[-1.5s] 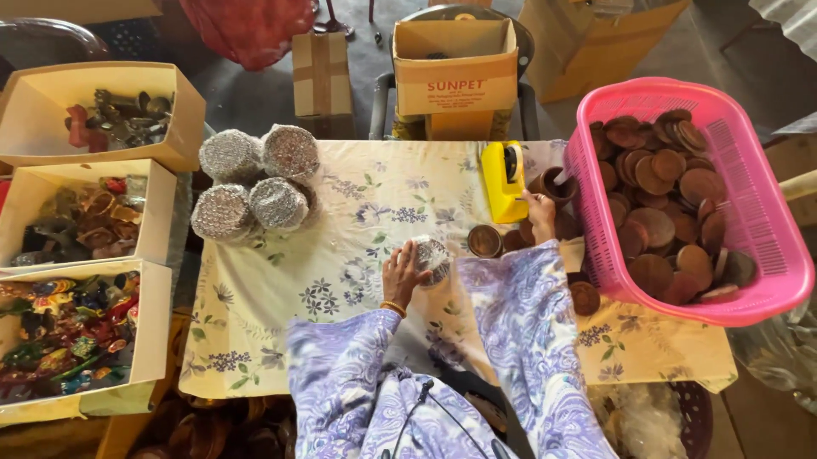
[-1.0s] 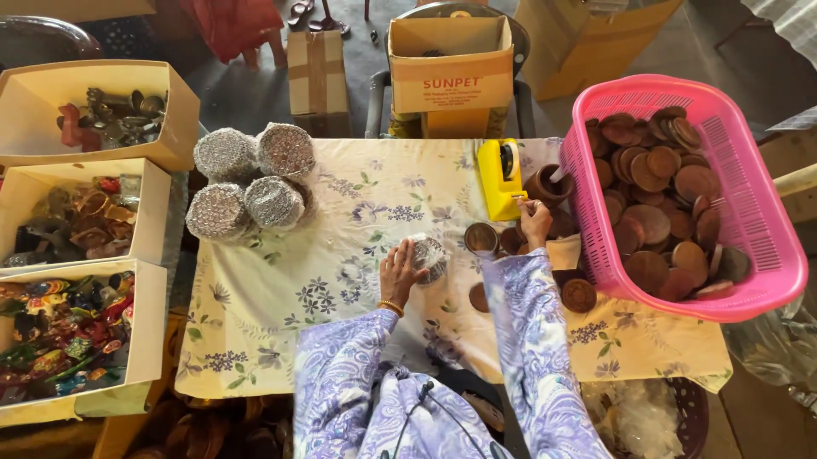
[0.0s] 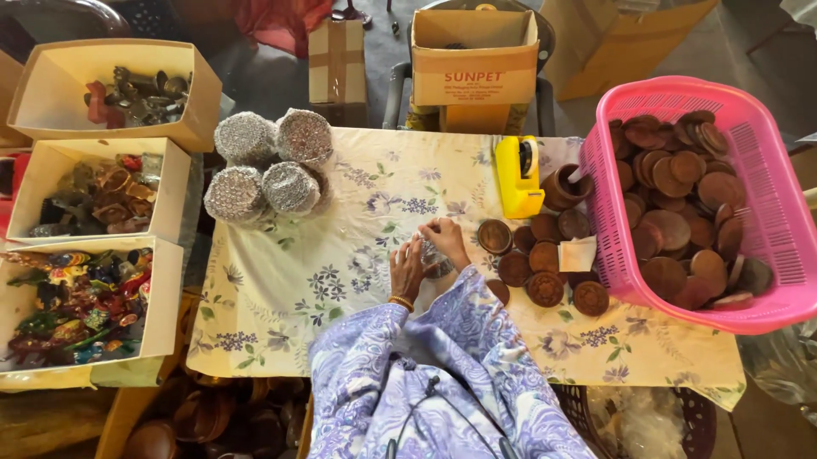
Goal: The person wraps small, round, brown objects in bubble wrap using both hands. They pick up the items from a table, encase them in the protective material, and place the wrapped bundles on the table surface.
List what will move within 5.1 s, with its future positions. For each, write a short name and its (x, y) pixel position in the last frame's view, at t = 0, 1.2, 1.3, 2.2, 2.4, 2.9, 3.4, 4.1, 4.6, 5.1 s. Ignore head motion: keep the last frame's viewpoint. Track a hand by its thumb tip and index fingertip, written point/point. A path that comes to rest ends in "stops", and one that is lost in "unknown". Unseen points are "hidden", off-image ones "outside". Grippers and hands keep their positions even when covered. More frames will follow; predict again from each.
bubble-wrapped round bundle: (431, 256) (420, 250) (423, 249) (425, 254) (422, 254) (388, 268) (327, 282) (239, 264) (228, 260) (228, 260)
left hand: (436, 262)/(418, 236) (430, 257)/(409, 236) (431, 258)/(409, 232) (425, 265)/(411, 244) (421, 267)/(407, 247) (389, 263)/(365, 257) (324, 285)/(320, 293) (247, 276)/(209, 293) (301, 401)/(259, 418) (253, 411)/(221, 414)
right hand: (421, 223)/(424, 224) (412, 236)/(435, 241) (417, 238)/(438, 245) (425, 246)/(441, 244) (422, 253)/(434, 255) (411, 266)/(398, 277) (421, 281)/(412, 285) (424, 284)/(418, 286) (417, 276)/(413, 278) (418, 276)/(414, 279)

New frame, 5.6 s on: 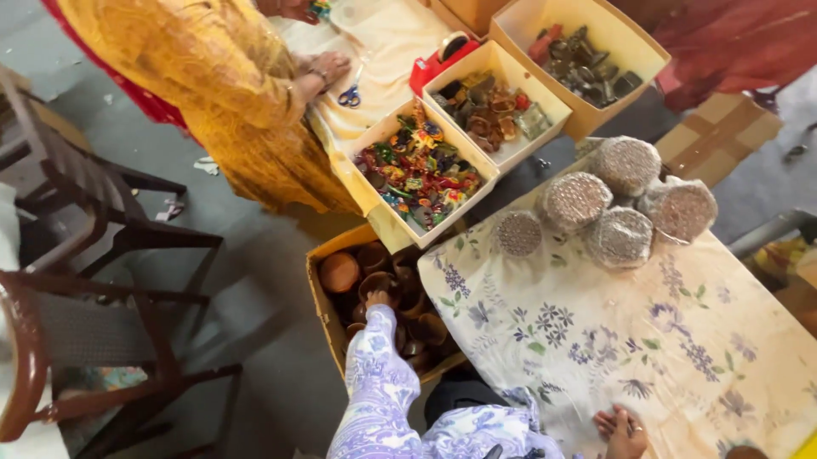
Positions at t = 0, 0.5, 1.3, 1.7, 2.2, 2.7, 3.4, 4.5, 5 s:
round brown wooden holder: (379, 288) (470, 288) (668, 375) (668, 375) (668, 375) (668, 375) (668, 375) (692, 421) (664, 419)
small white cloth: outside outside outside outside outside outside outside (699, 401) (678, 409)
left hand: (397, 292)/(388, 289) (480, 316)/(477, 316) (608, 454)/outside unknown
right hand: (625, 408)/(615, 404) (614, 417)/(606, 411) outside unknown

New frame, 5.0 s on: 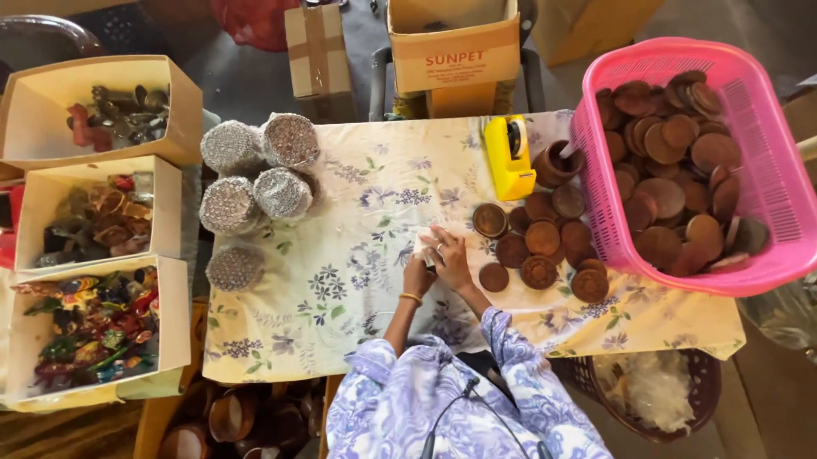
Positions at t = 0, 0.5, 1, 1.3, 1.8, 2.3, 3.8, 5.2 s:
small white cloth: (428, 249) (423, 244) (432, 237) (424, 235) (433, 234) (430, 231) (429, 237) (415, 256)
left hand: (437, 268)/(433, 262) (433, 263)/(428, 259) (443, 273)/(434, 265) (438, 263)/(432, 256) (461, 281)/(446, 275) (484, 307)/(474, 294) (537, 420)/(552, 423) (434, 274)/(429, 261)
right hand: (428, 249)/(421, 234) (430, 246)/(423, 233) (433, 239)/(430, 235) (420, 247)/(416, 236) (429, 234)/(428, 228) (427, 233)/(426, 228) (424, 245)/(424, 238) (417, 260)/(413, 253)

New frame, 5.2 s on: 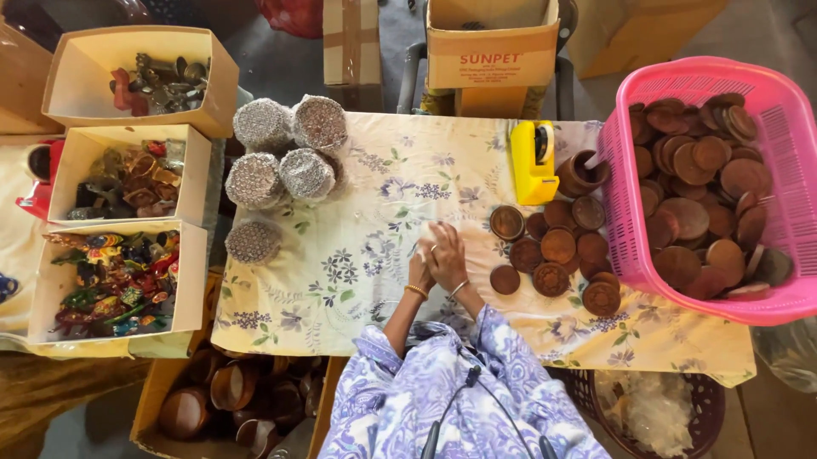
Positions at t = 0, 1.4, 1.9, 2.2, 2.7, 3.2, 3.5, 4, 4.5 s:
round brown wooden holder: hidden hidden hidden (430, 246) (440, 242) (436, 248) (434, 251) (429, 252) (445, 258)
small white cloth: (428, 238) (425, 238) (429, 229) (438, 220) (448, 229) (429, 233) (445, 230) (436, 236) (451, 239)
left hand: (443, 261)/(439, 248) (444, 249)/(438, 243) (445, 250)/(440, 244) (443, 248)/(440, 246) (448, 250)/(443, 249) (446, 246)/(445, 241) (444, 252)/(442, 248) (442, 254)/(437, 251) (449, 275)/(438, 273)
right hand: (430, 242)/(426, 234) (424, 244)/(421, 234) (425, 239)/(424, 230) (436, 228)/(431, 223) (451, 234)/(450, 220) (436, 237)/(435, 223) (449, 232)/(440, 222) (443, 242)/(439, 224) (455, 238)/(447, 236)

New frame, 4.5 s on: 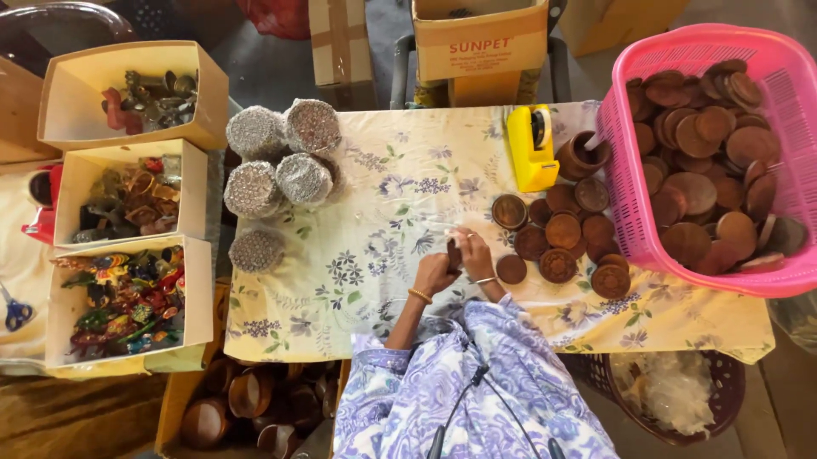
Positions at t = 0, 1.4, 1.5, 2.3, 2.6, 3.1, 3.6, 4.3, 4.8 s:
round brown wooden holder: (453, 254) (444, 252) (435, 250) (448, 250) (439, 254) (447, 254) (444, 248) (447, 250) (430, 232)
small white cloth: (457, 235) (446, 231) (424, 243) (471, 222) (462, 224) (447, 228) (453, 221) (455, 220) hidden
left hand: (458, 270)/(447, 269) (452, 266)/(443, 264) (450, 262)/(442, 260) (427, 233)/(447, 238) (427, 239)/(450, 238) (424, 235)/(440, 230) (425, 235)/(443, 228) (428, 235)/(448, 237) (413, 231)/(431, 224)
right hand: (462, 234)/(453, 232) (447, 234)/(444, 230) (441, 236)/(440, 223) (460, 233)/(470, 213) (441, 241)/(437, 220) (450, 231)/(441, 216) (448, 234)/(440, 217) (450, 236)/(444, 220) (437, 241)/(432, 222)

